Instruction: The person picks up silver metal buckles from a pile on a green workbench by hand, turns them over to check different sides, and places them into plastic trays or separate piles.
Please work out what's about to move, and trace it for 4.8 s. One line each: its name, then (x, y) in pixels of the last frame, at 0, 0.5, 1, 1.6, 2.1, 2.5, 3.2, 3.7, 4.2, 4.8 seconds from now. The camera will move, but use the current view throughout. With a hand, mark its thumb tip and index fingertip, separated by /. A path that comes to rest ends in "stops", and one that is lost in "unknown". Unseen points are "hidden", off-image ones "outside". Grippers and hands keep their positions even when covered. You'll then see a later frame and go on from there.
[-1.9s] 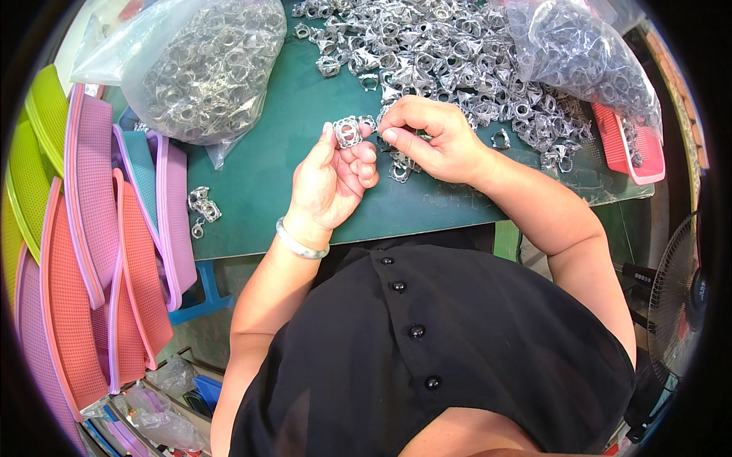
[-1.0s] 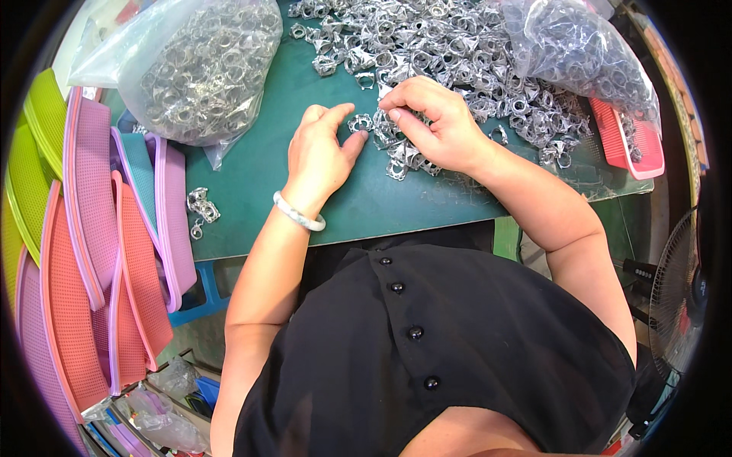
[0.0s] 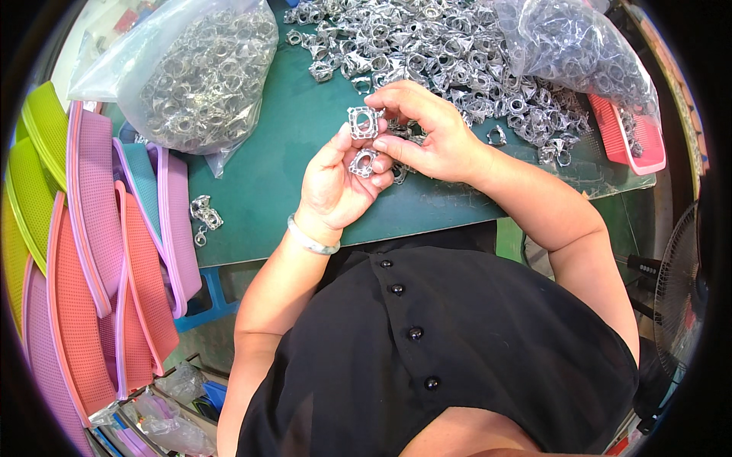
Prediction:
silver metal buckle: (364, 162) (364, 163) (364, 164) (356, 163) (334, 153) (292, 121) hidden hidden hidden hidden
silver metal buckle: (364, 122) (364, 126) (365, 128) (362, 127) (356, 130) (316, 92) hidden hidden hidden hidden
silver metal buckle: (361, 85) (361, 85) (361, 85) (361, 85) (361, 85) (361, 85) (361, 85) (361, 86) (373, 119) (371, 126)
left hand: (341, 123)/(383, 123) (346, 126)/(385, 124) (346, 126)/(385, 124) (341, 129)/(372, 123) (365, 147)/(348, 117) (320, 106)/(302, 82) (286, 56)/(287, 33) (353, 91)/(349, 83) (362, 134)/(357, 117) (367, 147)/(355, 128)
right hand: (384, 142)/(375, 105) (384, 140)/(373, 106) (385, 140)/(372, 107) (383, 139)/(376, 102) (396, 114)/(382, 94) (397, 120)/(385, 101) (399, 105)/(387, 94) (399, 108)/(387, 88) (385, 140)/(374, 100) (385, 144)/(366, 106)

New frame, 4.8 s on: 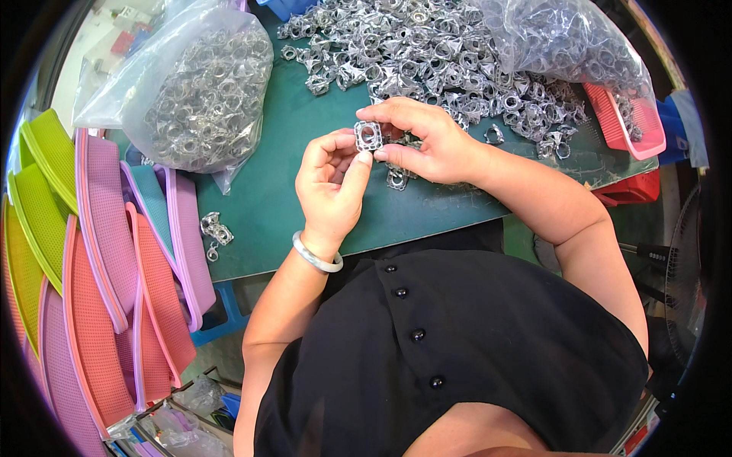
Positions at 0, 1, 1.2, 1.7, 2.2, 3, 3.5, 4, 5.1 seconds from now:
bunch of silver metal buckles: hidden hidden hidden hidden hidden hidden (390, 88) (366, 124) (368, 115)
left hand: (366, 157)/(353, 139) (368, 154)/(351, 125) (369, 154)/(351, 126) (373, 155)/(352, 125) (374, 159)/(353, 128) outside outside outside (371, 198)/(360, 173)
right hand: (384, 153)/(361, 117) (383, 135)/(375, 133) (383, 135)/(377, 137) (384, 135)/(378, 138) (384, 139)/(380, 139) outside (389, 87)/(386, 73) (400, 140)/(386, 123) (376, 189)/(370, 180)

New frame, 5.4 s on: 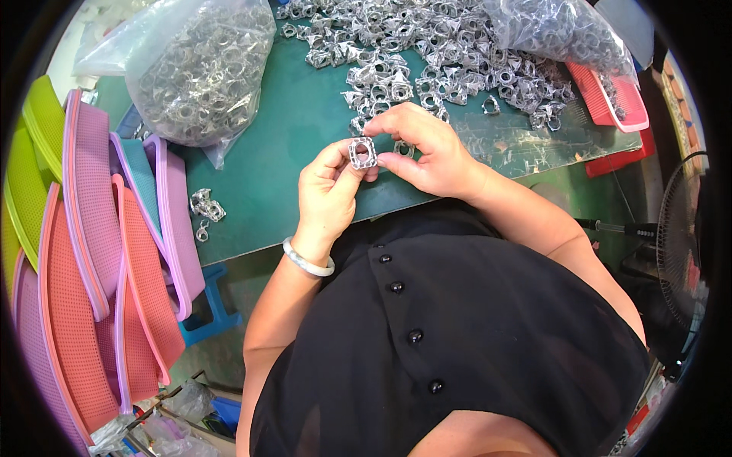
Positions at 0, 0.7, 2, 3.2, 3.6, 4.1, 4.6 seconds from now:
silver metal buckle: (363, 153) (338, 24) hidden hidden hidden hidden hidden
left hand: (364, 158)/(368, 144) (359, 156)/(352, 138) (354, 141)/(348, 107) (330, 131)/(348, 117) (331, 133)/(349, 119) (333, 132)/(350, 118) (331, 134)/(353, 124)
right hand: (385, 160)/(373, 131) (332, 35)/(339, 30) (383, 132)/(364, 109) (377, 137)/(363, 107) (378, 140)/(360, 112) stops

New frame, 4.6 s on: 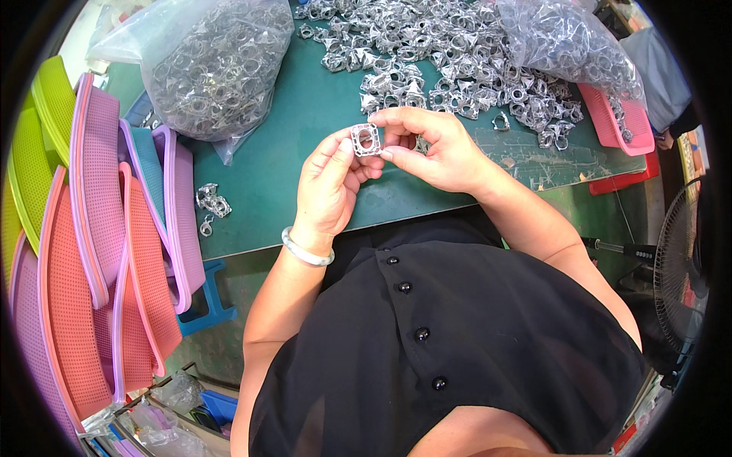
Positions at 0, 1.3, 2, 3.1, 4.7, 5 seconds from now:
silver metal buckle: (366, 139) (355, 146) (363, 159) (359, 176) (368, 180) (368, 180)
left hand: (343, 140)/(365, 131) (340, 153)/(341, 107) (348, 153)/(362, 119) (343, 137)/(373, 146) (358, 143)/(387, 151) (359, 145)/(386, 151)
right hand: (389, 153)/(372, 124) (400, 148)/(385, 133) (429, 135)/(416, 122) (408, 160)/(399, 134) (404, 126)/(401, 105) (399, 128)/(397, 109)

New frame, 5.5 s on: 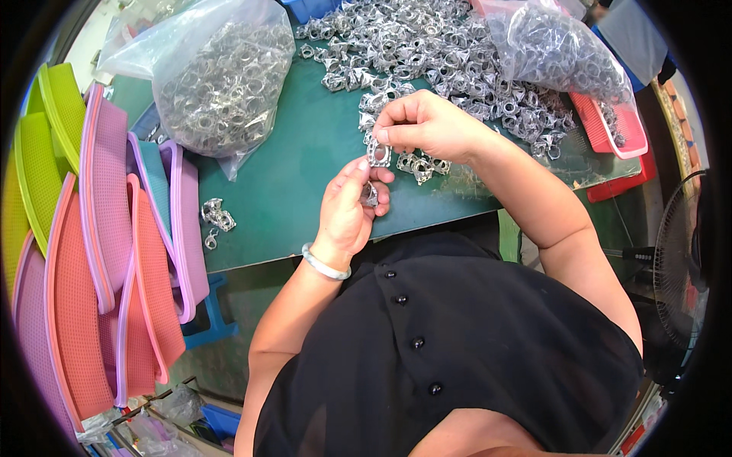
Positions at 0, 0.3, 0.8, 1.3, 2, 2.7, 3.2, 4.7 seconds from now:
silver metal buckle: (379, 152) (376, 162) (367, 157) (363, 158) (365, 158) (365, 162) (364, 161) (384, 176)
left hand: (358, 160)/(381, 159) (353, 160)/(382, 167) (349, 156)/(378, 164) (344, 156)/(372, 161) (341, 159)/(371, 162) (345, 162)/(382, 158) (342, 163)/(380, 160) (403, 177)/(398, 165)
right hand: (377, 136)/(381, 143) (371, 146)/(373, 151) (382, 145)/(366, 140) (382, 168)/(366, 144) (384, 171)/(368, 144) (385, 172)/(366, 145) (384, 174)/(367, 145) (406, 116)/(397, 110)

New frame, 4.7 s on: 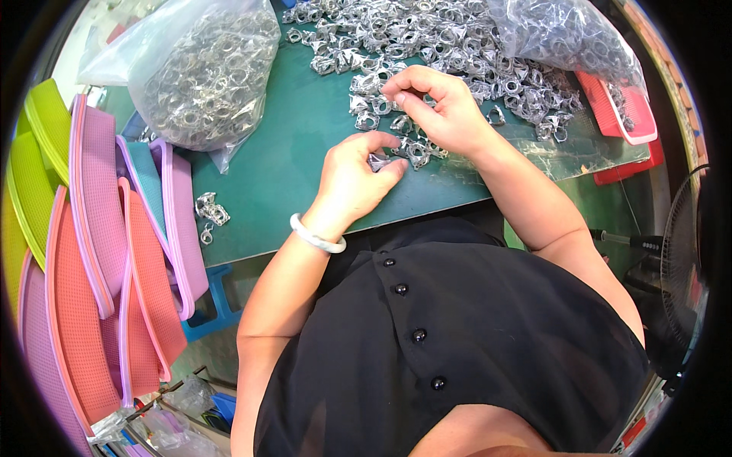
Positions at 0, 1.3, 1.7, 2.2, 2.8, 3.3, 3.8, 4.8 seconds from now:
silver metal buckle: hidden (362, 170) (356, 167) (344, 163) (343, 162) (351, 165) (346, 154) hidden
silver metal buckle: (379, 161) (356, 156) (354, 155) (346, 154) hidden hidden hidden hidden
silver metal buckle: (400, 146) (362, 126) (359, 127) (366, 128) (367, 132) (372, 134) (375, 134) hidden
left hand: (399, 163)/(394, 149) (340, 128)/(365, 124) (341, 133)/(359, 130) (342, 131)/(354, 128) (342, 131)/(353, 126) (347, 131)/(360, 124) (370, 147)/(369, 128) outside
right hand: (399, 97)/(389, 91) (382, 146)/(363, 107) (385, 142)/(366, 112) (382, 143)/(372, 119) (383, 145)/(374, 121) (386, 145)/(369, 121) (389, 138)/(369, 98) (395, 111)/(387, 98)

